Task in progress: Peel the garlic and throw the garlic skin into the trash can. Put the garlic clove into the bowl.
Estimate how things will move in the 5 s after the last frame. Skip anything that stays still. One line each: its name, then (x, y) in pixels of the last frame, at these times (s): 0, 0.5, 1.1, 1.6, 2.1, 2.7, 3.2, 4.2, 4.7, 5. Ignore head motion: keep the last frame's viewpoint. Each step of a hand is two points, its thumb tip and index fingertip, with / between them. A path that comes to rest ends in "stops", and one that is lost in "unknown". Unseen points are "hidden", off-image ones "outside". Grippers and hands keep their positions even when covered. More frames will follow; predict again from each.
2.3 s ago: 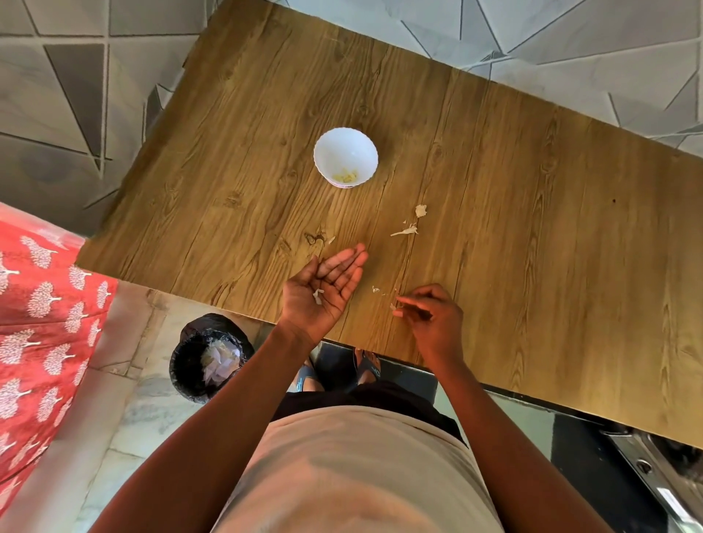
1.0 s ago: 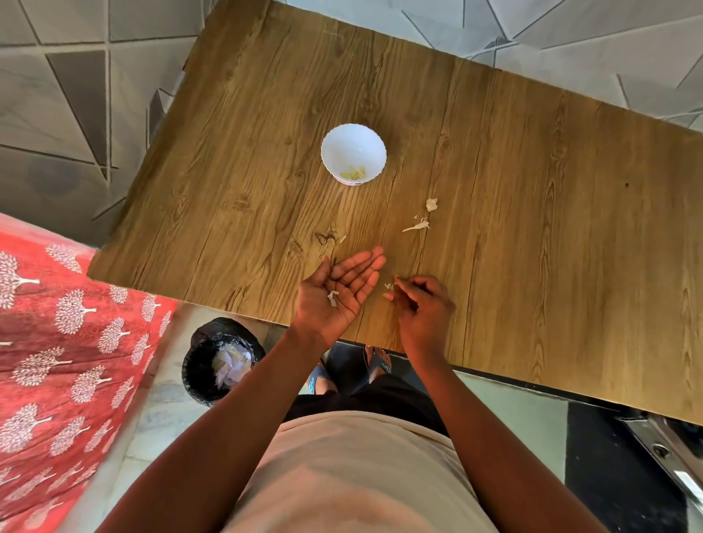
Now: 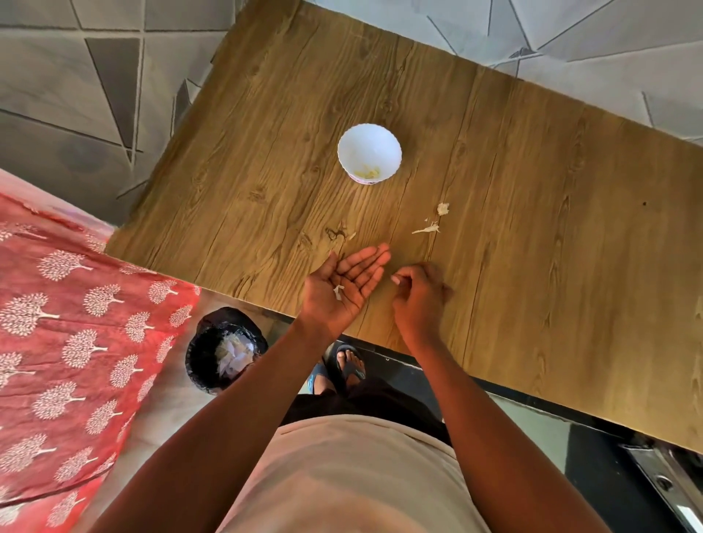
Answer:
garlic skin scraps: (338, 291) (341, 292) (342, 292) (341, 291) (339, 292) (231, 346) (197, 379) hidden hidden hidden
left hand: (339, 254)/(381, 256) (337, 255)/(381, 250) (337, 254)/(381, 249) (333, 254)/(379, 248) (332, 256)/(377, 248) (214, 308)/(245, 287) (185, 364)/(202, 348) (201, 350)/(220, 346) (199, 349)/(221, 345) (191, 357)/(212, 348)
right hand: (404, 287)/(397, 278) (426, 286)/(418, 279) (427, 279)/(420, 270) (413, 288)/(409, 278) (408, 287)/(401, 278) (257, 306)/(252, 306) (200, 363)/(194, 363) (206, 355)/(202, 354) (206, 357)/(201, 350) (207, 366)/(204, 358)

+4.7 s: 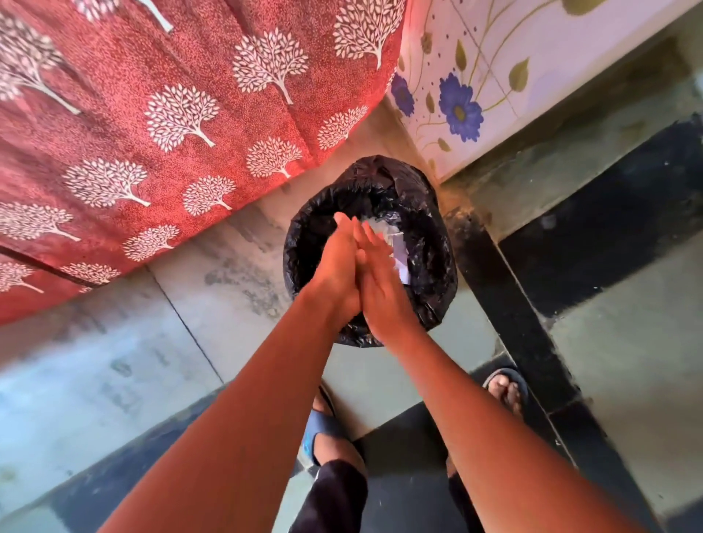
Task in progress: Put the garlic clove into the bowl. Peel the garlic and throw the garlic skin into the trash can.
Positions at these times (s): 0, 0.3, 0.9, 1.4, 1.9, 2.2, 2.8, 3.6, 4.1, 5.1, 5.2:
left hand: (345, 216)/(377, 237) (327, 223)/(369, 235) unknown
right hand: (357, 249)/(350, 221) (348, 269)/(342, 242) unknown

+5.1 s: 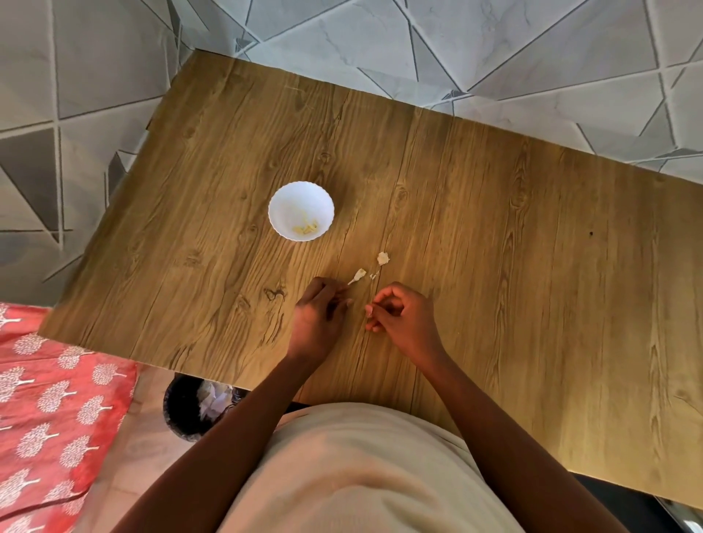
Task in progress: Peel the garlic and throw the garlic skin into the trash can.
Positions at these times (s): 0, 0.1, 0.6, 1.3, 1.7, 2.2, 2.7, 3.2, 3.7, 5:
left hand: (347, 301)/(345, 289) (343, 303)/(343, 294) (337, 302)/(336, 297) (337, 299)/(335, 297) (335, 299)/(334, 299) (336, 299)/(336, 296) (350, 312)/(352, 303) (352, 308)/(359, 308) stops
right hand: (371, 307)/(376, 306) (368, 308)/(371, 308) (369, 316)/(363, 314) (368, 314)/(361, 315) (373, 311)/(370, 315) (363, 316)/(365, 309) (365, 310)/(361, 313) (365, 311)/(363, 312) (380, 313)/(375, 308) (372, 310)/(366, 309)

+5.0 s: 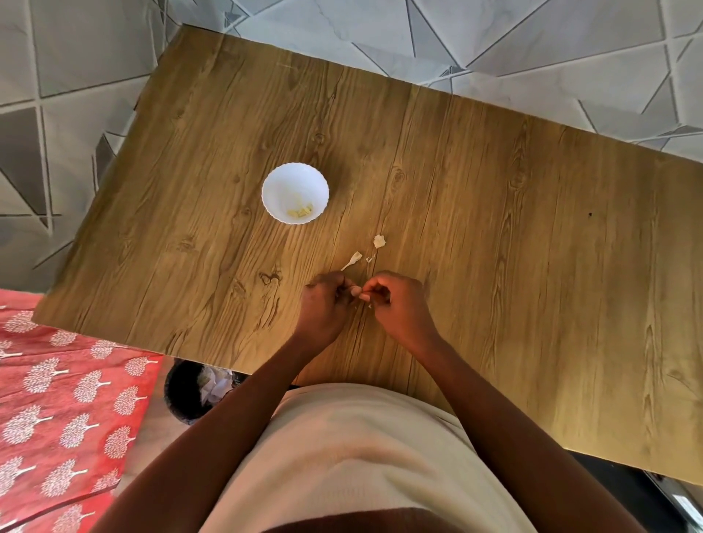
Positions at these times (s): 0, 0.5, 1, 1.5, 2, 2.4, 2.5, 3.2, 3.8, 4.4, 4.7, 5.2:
thin garlic clove: (360, 292) (349, 277) (355, 285) (355, 286) (357, 288) (351, 289) (350, 290) (351, 294) (345, 296) (354, 295) stops
left hand: (352, 289)/(353, 295) (349, 281)/(351, 277) (351, 284)/(354, 285) (348, 285)/(349, 285) (351, 290)/(351, 282) (340, 289)/(345, 288) (340, 288)/(347, 288) (342, 293)/(350, 296) (340, 297)/(340, 303) (351, 299)/(349, 291) stops

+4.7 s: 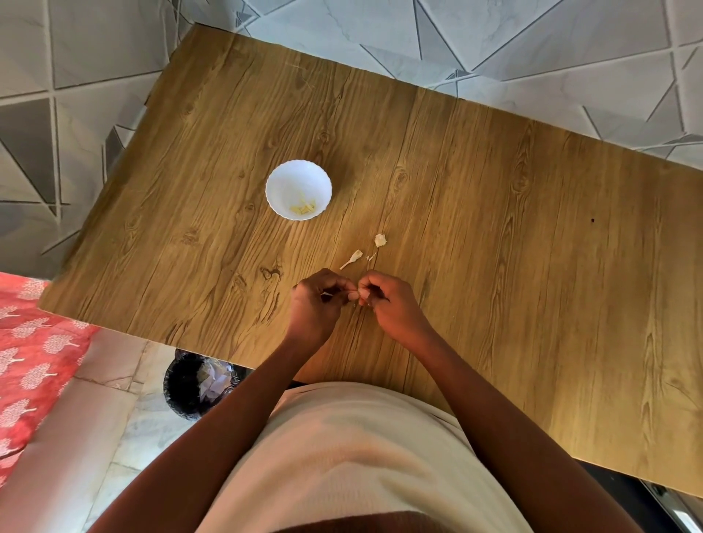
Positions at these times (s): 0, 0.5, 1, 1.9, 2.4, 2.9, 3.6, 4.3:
round garlic husk piece: (380, 240) (380, 240) (380, 240) (380, 240) (380, 240) (380, 240) (380, 240) (359, 295)
thin garlic clove: (357, 292) (354, 292) (316, 288) (294, 277) stops
left hand: (352, 295)/(353, 290) (351, 293)/(354, 289) (313, 290)/(316, 287) (286, 316)/(283, 298) (327, 323)/(331, 299) (331, 320)/(332, 298) (329, 322)/(330, 302) (322, 321)/(322, 301)
right hand: (370, 294)/(365, 299) (357, 294)/(356, 286) (339, 283)/(336, 283) (328, 284)/(319, 271) (361, 321)/(350, 296) (372, 291)/(367, 270) (385, 267)/(382, 248) (362, 293)/(366, 269)

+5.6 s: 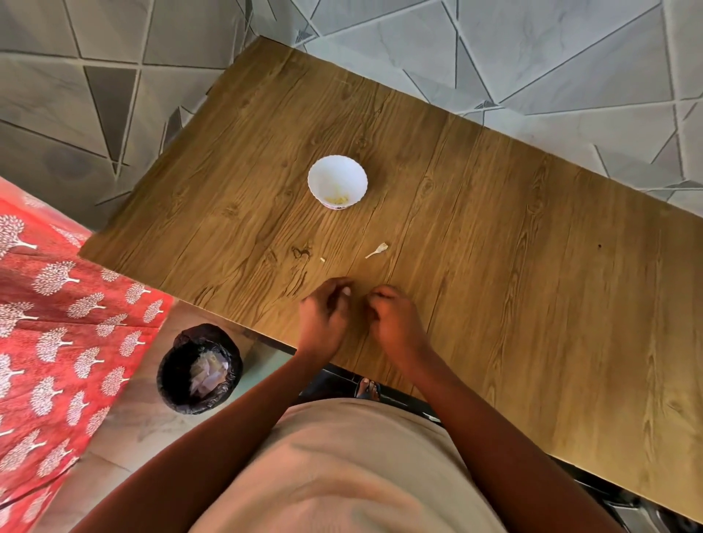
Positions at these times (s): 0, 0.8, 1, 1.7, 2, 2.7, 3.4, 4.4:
round garlic husk piece: hidden (346, 299) (344, 300) (315, 302) (314, 305) (315, 305) (324, 299) (328, 296)
small garlic skin sliver: hidden hidden hidden (371, 302) (372, 303) (365, 301) (347, 287) (339, 302)
left hand: (344, 291)/(351, 281) (344, 268)/(383, 268) (347, 263)/(385, 267) (313, 269)/(347, 268) (311, 270)/(347, 272) (310, 270)/(348, 272) (320, 265)/(359, 267) (328, 264)/(366, 267)
right hand: (373, 314)/(366, 302) (356, 294)/(346, 290) (352, 291)/(352, 288) (390, 309)/(388, 292) (383, 306)/(376, 299) (363, 308)/(366, 297) (357, 286)/(351, 285) (378, 276)/(376, 269)

